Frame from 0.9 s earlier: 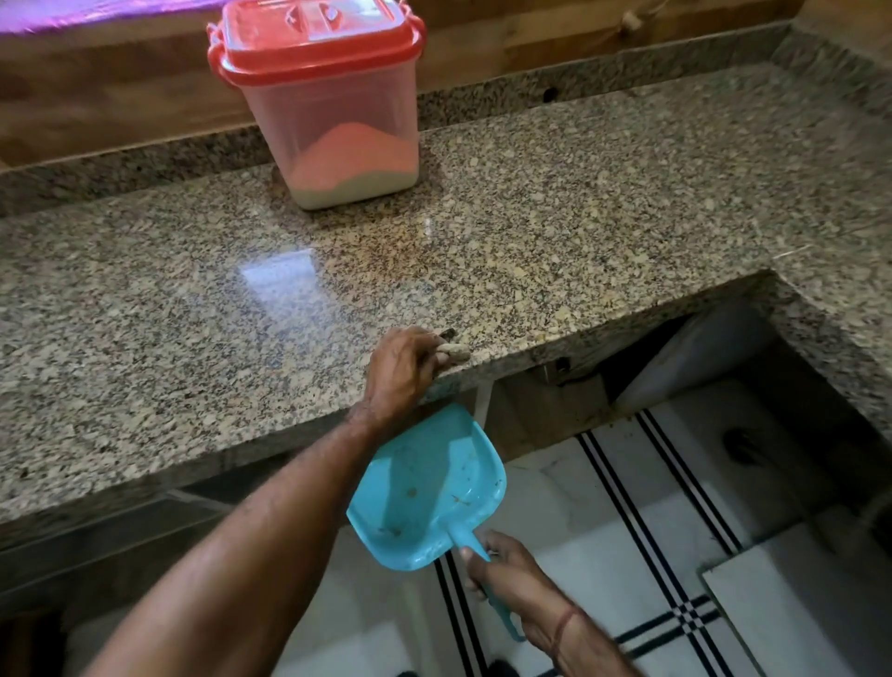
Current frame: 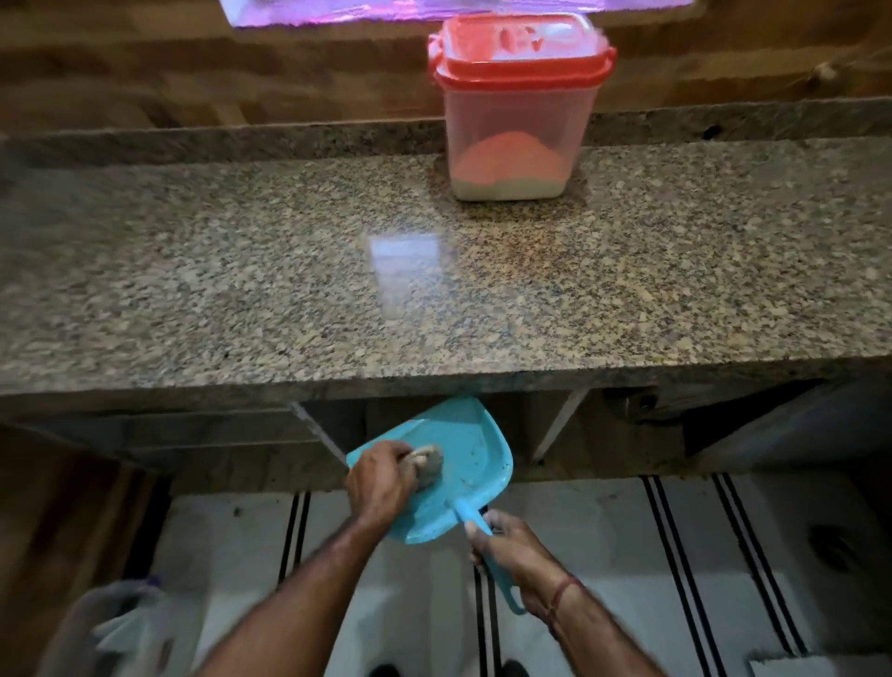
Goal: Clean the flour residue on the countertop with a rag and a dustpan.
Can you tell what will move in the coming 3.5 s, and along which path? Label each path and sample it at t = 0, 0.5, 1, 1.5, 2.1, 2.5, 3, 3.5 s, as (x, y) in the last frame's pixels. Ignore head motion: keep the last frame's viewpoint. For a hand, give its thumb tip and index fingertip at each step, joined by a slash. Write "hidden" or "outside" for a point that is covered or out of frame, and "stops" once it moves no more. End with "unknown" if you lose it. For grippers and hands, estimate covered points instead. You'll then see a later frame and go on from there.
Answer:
blue plastic dustpan: (446, 468) (213, 584) outside (128, 649) (102, 661) (137, 661) stops
dirty grey rag: (424, 465) (76, 632) outside outside outside outside outside outside
left hand: (411, 456)/(414, 450) (49, 633)/(59, 651) outside outside outside outside outside outside
right hand: (467, 523)/(467, 536) (218, 656)/(222, 667) outside (106, 671)/(121, 664) (114, 675)/(128, 659) outside outside outside

